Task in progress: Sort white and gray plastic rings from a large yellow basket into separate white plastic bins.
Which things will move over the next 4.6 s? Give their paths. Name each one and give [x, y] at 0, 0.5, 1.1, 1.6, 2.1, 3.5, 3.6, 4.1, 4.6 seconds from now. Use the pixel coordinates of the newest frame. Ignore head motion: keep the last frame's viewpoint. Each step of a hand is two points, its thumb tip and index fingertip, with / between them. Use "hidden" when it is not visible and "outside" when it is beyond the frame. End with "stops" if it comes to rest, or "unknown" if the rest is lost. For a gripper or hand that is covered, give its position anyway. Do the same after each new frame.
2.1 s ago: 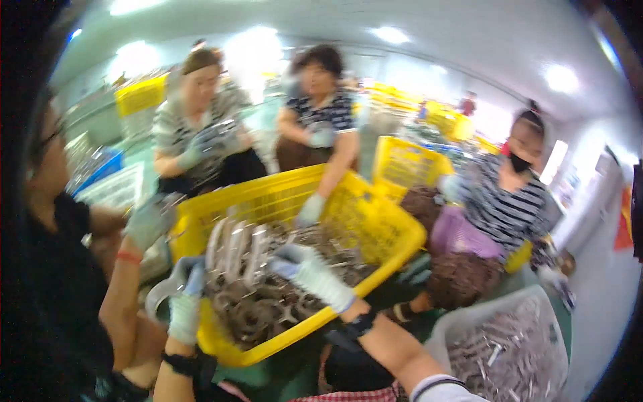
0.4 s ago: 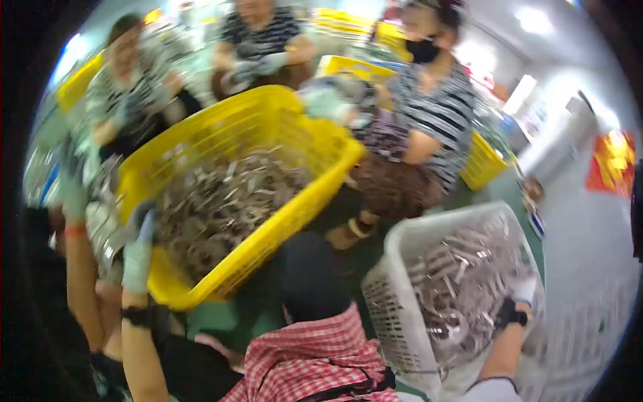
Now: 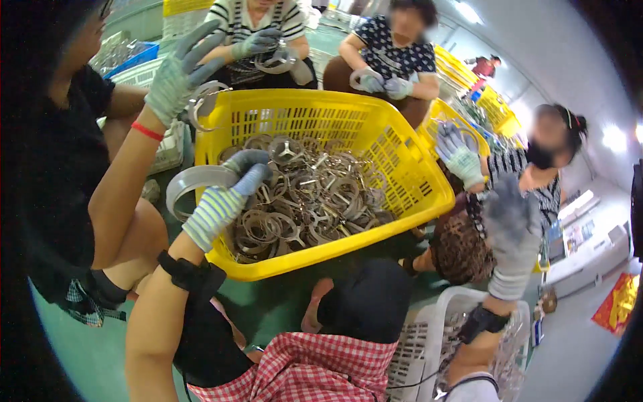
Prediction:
bunch of gray plastic rings: [199, 189] [193, 187] [204, 188] [200, 179] [203, 180] [203, 198] [205, 200] [184, 171] [173, 173]
three-pronged metal wire rack: hidden hidden hidden [278, 135] [278, 159] [301, 170] [301, 171] [289, 186] [290, 198]
left hand: [263, 168]/[267, 162] [251, 167]/[258, 160] [261, 167]/[267, 162] [248, 151]/[250, 148] [254, 155]/[262, 149] [266, 154]/[279, 151] [269, 156]/[281, 152] [226, 137]/[239, 142] [221, 129]/[230, 133]
right hand: [534, 197]/[517, 178] [278, 149]/[273, 153] [266, 194]/[263, 195] [294, 144]/[288, 139] [299, 184]/[288, 172] [328, 152]/[321, 159] [329, 152]/[321, 159] [303, 181]/[284, 200] [304, 181]/[297, 192]

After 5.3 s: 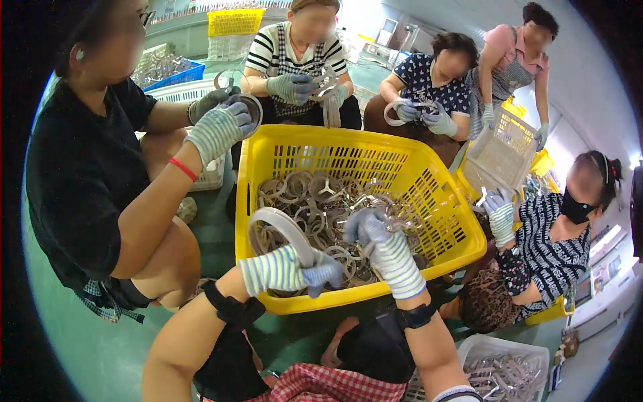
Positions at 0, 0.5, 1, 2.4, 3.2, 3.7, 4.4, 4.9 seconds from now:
bunch of gray plastic rings: [279, 233] [286, 238] [251, 253] [228, 223] [254, 244] [249, 237] [240, 228] [237, 236]
three-pronged metal wire rack: [387, 223] [372, 233] [405, 220] [345, 241] [362, 200] [347, 204] [342, 207] [338, 201]
gray plastic ring: hidden [309, 233] [343, 222] [316, 192] [342, 179] [332, 173] [330, 186] [333, 190]
left hand: [339, 271]/[335, 282] [333, 273]/[338, 273] [318, 249]/[323, 241] [298, 202]/[301, 196] [330, 230]/[328, 182] [326, 229]/[304, 162] [309, 222]/[300, 169] [309, 218]/[300, 188]
right hand: [358, 224]/[352, 226] [341, 236]/[327, 241] [384, 202]/[371, 213] [351, 250]/[346, 245] [370, 209]/[363, 214] [363, 209]/[357, 230] [350, 216]/[326, 231] [352, 213]/[325, 232]

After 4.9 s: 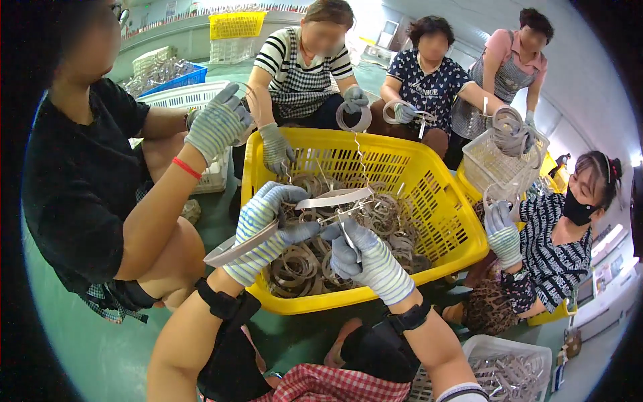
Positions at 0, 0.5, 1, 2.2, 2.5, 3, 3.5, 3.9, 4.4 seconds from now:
bunch of gray plastic rings: [241, 244] [240, 238] [240, 250] [290, 263] [308, 257] [322, 249] [269, 262] [252, 238] [230, 234]
three-pronged metal wire rack: [340, 209] [358, 206] [343, 221] [348, 257] [369, 246] [383, 241] [399, 212] [398, 219] [347, 236]
gray plastic ring: [335, 198] [358, 203] [338, 211] [350, 259] [369, 240] [389, 233] [404, 208] [400, 220] [349, 236]
gray plastic ring: hidden hidden hidden hidden hidden hidden [348, 214] [318, 195] [308, 210]
left hand: [311, 225]/[302, 197] [306, 222]/[303, 192] [309, 233]/[308, 203] [348, 322]/[350, 306] [347, 314]/[348, 294] [352, 304]/[348, 287] [325, 235]/[343, 225] [318, 223]/[320, 217] [283, 201]/[295, 203]
right hand: [354, 220]/[327, 239] [356, 226]/[334, 233] [358, 233]/[326, 253] [326, 290]/[314, 265] [345, 266]/[322, 253] [365, 247]/[334, 257] [383, 211]/[371, 210] [374, 224]/[367, 219] [359, 252]/[357, 237]

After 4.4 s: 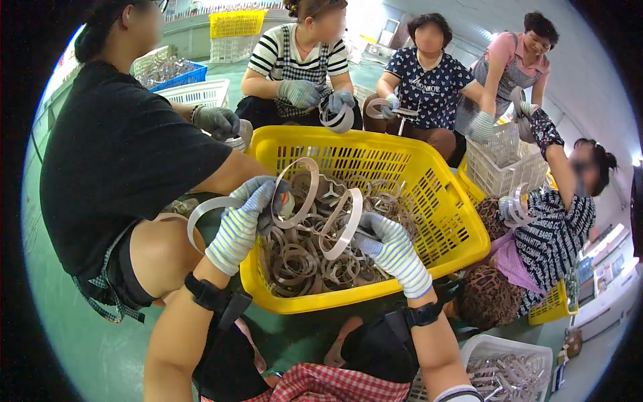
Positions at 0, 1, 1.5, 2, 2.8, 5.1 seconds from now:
bunch of gray plastic rings: [213, 217] [202, 237] [215, 237] [220, 239] [232, 246] [273, 259]
three-pronged metal wire rack: [340, 223] [333, 225] [343, 211] [356, 207] [356, 198] [334, 239]
gray plastic ring: [342, 223] [334, 227] [345, 211] [359, 210] [357, 198] [336, 242]
gray plastic ring: [296, 193] [287, 197] [298, 187] [310, 189] [340, 177] [340, 208]
left hand: [269, 182]/[282, 186] [262, 195]/[272, 196] [290, 215]/[287, 198] [302, 236]/[291, 209] [299, 218]/[293, 180] [325, 307]/[338, 292]
right hand: [352, 241]/[350, 224] [349, 240]/[346, 221] [358, 223]/[357, 203] [371, 224]/[368, 202] [366, 212]/[362, 203] [314, 264]/[293, 247]

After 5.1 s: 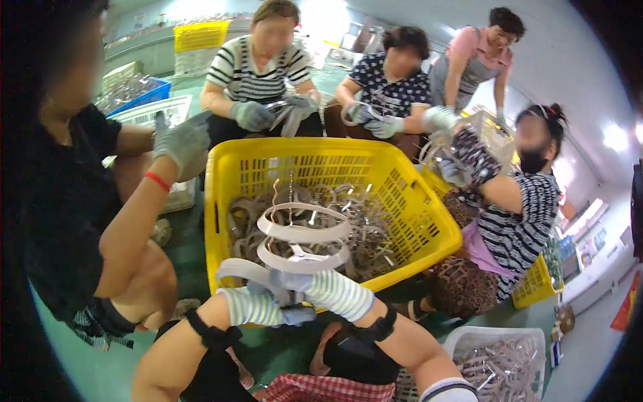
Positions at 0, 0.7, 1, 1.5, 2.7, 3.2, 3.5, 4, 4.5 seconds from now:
bunch of gray plastic rings: [249, 274] [203, 271] [202, 274] [177, 241] [173, 242] [190, 254] [182, 245] [173, 234] [183, 247]
three-pronged metal wire rack: [301, 251] [356, 215] [364, 211] [308, 236] [314, 222] [313, 223] [315, 220] [313, 228] [306, 228]
gray plastic ring: [303, 254] [357, 213] [363, 212] [307, 237] [316, 221] [314, 223] [316, 221] [315, 228] [307, 228]
gray plastic ring: [304, 222] [368, 196] [377, 192] [288, 224] [296, 212] [293, 212] [295, 210] [292, 221] [285, 221]
gray plastic ring: hidden [294, 233] [299, 236] [246, 198] [200, 179] [241, 214] [246, 209] [253, 199] [258, 206]
left hand: [302, 315]/[312, 300] [274, 264]/[284, 249] [278, 277]/[280, 263] [225, 202]/[235, 204] [225, 195]/[230, 194] [246, 245]/[241, 237] [237, 217]/[239, 209] [231, 204]/[238, 199] [243, 214]/[246, 207]
right hand: [286, 276]/[265, 261] [326, 218]/[312, 224] [335, 218]/[320, 225] [303, 251]/[298, 231] [324, 239]/[323, 223] [323, 237]/[327, 223] [326, 238]/[329, 222] [326, 242]/[328, 225] [322, 243]/[321, 227]

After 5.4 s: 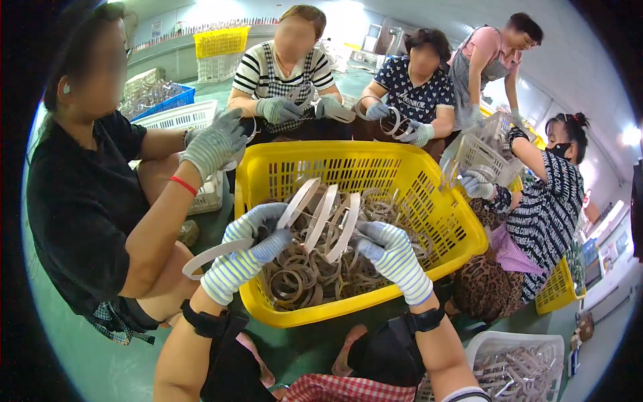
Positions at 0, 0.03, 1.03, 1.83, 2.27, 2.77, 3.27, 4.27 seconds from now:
bunch of gray plastic rings: [217, 256] [214, 257] hidden [234, 135] [241, 140] [229, 243] [235, 242] [247, 243]
three-pronged metal wire rack: [342, 228] [342, 225] [345, 214] [562, 369] [558, 363] hidden hidden hidden
gray plastic ring: [344, 228] [344, 225] [338, 215] [561, 370] hidden hidden hidden hidden
gray plastic ring: [320, 218] [321, 215] [323, 207] [567, 367] hidden hidden hidden hidden
gray plastic ring: [298, 204] [298, 202] [309, 199] [572, 366] hidden hidden hidden hidden
left hand: [289, 235]/[287, 213] [287, 235]/[286, 214] [327, 160]/[317, 144] [234, 195]/[248, 177] [252, 200]/[253, 183] [288, 219]/[293, 211] [290, 222]/[296, 216] [296, 225]/[293, 211]
right hand: [357, 243]/[354, 228] [358, 240]/[355, 226] [355, 230]/[357, 221] [558, 371]/[556, 367] [558, 361]/[554, 360] [494, 159]/[482, 152] [327, 233]/[325, 233] [355, 204]/[356, 202]

